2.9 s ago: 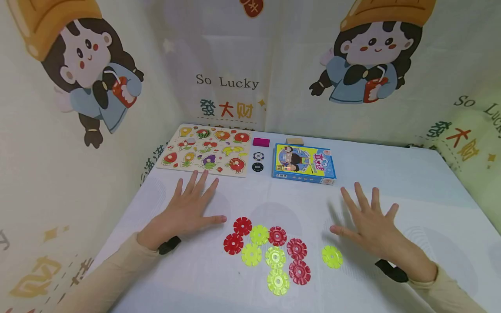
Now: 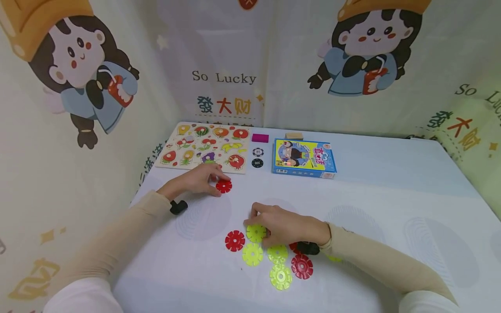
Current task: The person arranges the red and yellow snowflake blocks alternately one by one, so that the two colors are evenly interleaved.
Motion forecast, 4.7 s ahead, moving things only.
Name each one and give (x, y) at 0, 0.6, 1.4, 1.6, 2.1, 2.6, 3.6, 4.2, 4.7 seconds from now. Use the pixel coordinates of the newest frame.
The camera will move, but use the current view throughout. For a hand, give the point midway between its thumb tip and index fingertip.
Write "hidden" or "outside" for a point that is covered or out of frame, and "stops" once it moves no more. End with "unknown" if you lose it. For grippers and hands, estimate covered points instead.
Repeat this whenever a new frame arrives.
yellow snowflake block: (256, 232) (256, 219) (239, 187) stops
red snowflake block: (235, 241) (235, 241) (235, 241) (235, 241) (234, 240) (231, 240) (259, 188) stops
left hand: (225, 188) (224, 188) (225, 188) (225, 189) (236, 189) (239, 190) (240, 190) (241, 190) (257, 191)
right hand: (251, 241) (251, 225) (236, 191) (236, 191) (232, 239) (229, 246) (257, 192) (250, 203) (248, 262)

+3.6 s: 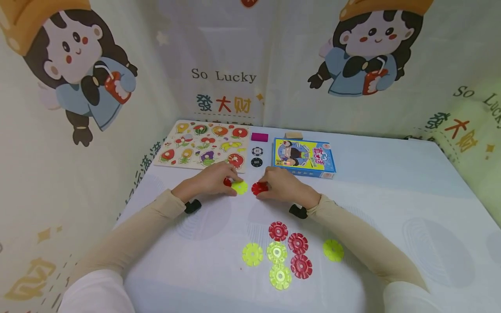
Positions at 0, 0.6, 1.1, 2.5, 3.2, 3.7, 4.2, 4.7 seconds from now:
yellow snowflake block: (252, 254) (252, 254) (250, 253) (273, 191) stops
left hand: (239, 190) (241, 189) (256, 191) (256, 192) (261, 192) (274, 194) stops
right hand: (257, 192) (250, 204) (248, 262) (269, 196) (268, 221) (274, 252) (278, 238) (276, 238)

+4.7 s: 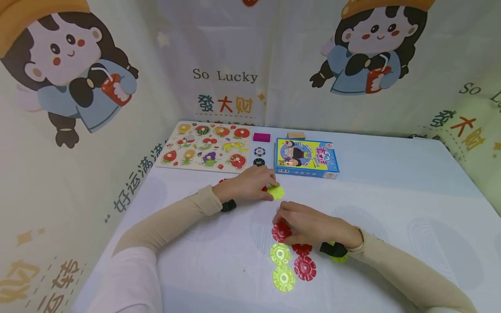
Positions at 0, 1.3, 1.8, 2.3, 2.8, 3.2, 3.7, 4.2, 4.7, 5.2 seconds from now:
red snowflake block: (281, 231) (293, 193) stops
yellow snowflake block: (280, 254) (280, 254) (280, 254) (281, 254) (283, 251) (283, 254) (281, 254) (311, 196) stops
left hand: (277, 195) (277, 196) (283, 195) (297, 199) (297, 199) (296, 199) (296, 199) (297, 199) (297, 199) (312, 200)
right hand: (279, 239) (291, 198) (286, 217) (277, 264) (281, 261) (278, 264) (277, 265) (307, 204) (308, 200) (297, 250)

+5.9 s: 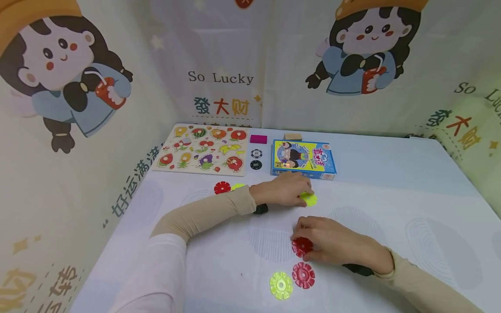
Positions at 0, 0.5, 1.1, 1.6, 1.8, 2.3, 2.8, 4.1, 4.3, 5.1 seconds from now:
red snowflake block: (302, 247) (311, 229) (326, 199) stops
yellow snowflake block: (335, 254) (335, 254) (335, 254) (335, 254) (335, 253) (335, 252) (335, 251) (344, 201) stops
red snowflake block: (303, 275) (303, 275) (303, 275) (303, 275) (303, 275) (304, 263) (304, 261) stops
left hand: (312, 203) (312, 204) (312, 204) (314, 203) (322, 205) (329, 208) (329, 207) (330, 205) (330, 205) (346, 206)
right hand: (299, 257) (307, 237) (324, 204) (317, 222) (302, 267) (303, 271) (331, 261) (344, 206) (343, 206) (302, 270)

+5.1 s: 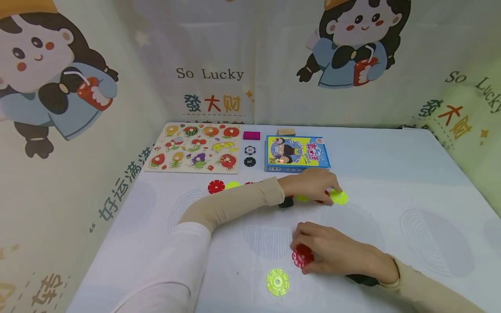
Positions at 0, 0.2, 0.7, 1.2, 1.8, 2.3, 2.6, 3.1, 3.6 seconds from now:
red snowflake block: (302, 256) (302, 256) (307, 255) (362, 196) (357, 196) stops
left hand: (340, 201) (341, 200) (342, 200) (342, 200) (342, 200) (327, 192) (308, 183) (332, 196) (357, 198)
right hand: (298, 267) (298, 268) (305, 262) (359, 201) (354, 201) (354, 201) (318, 229) (277, 283) (277, 288)

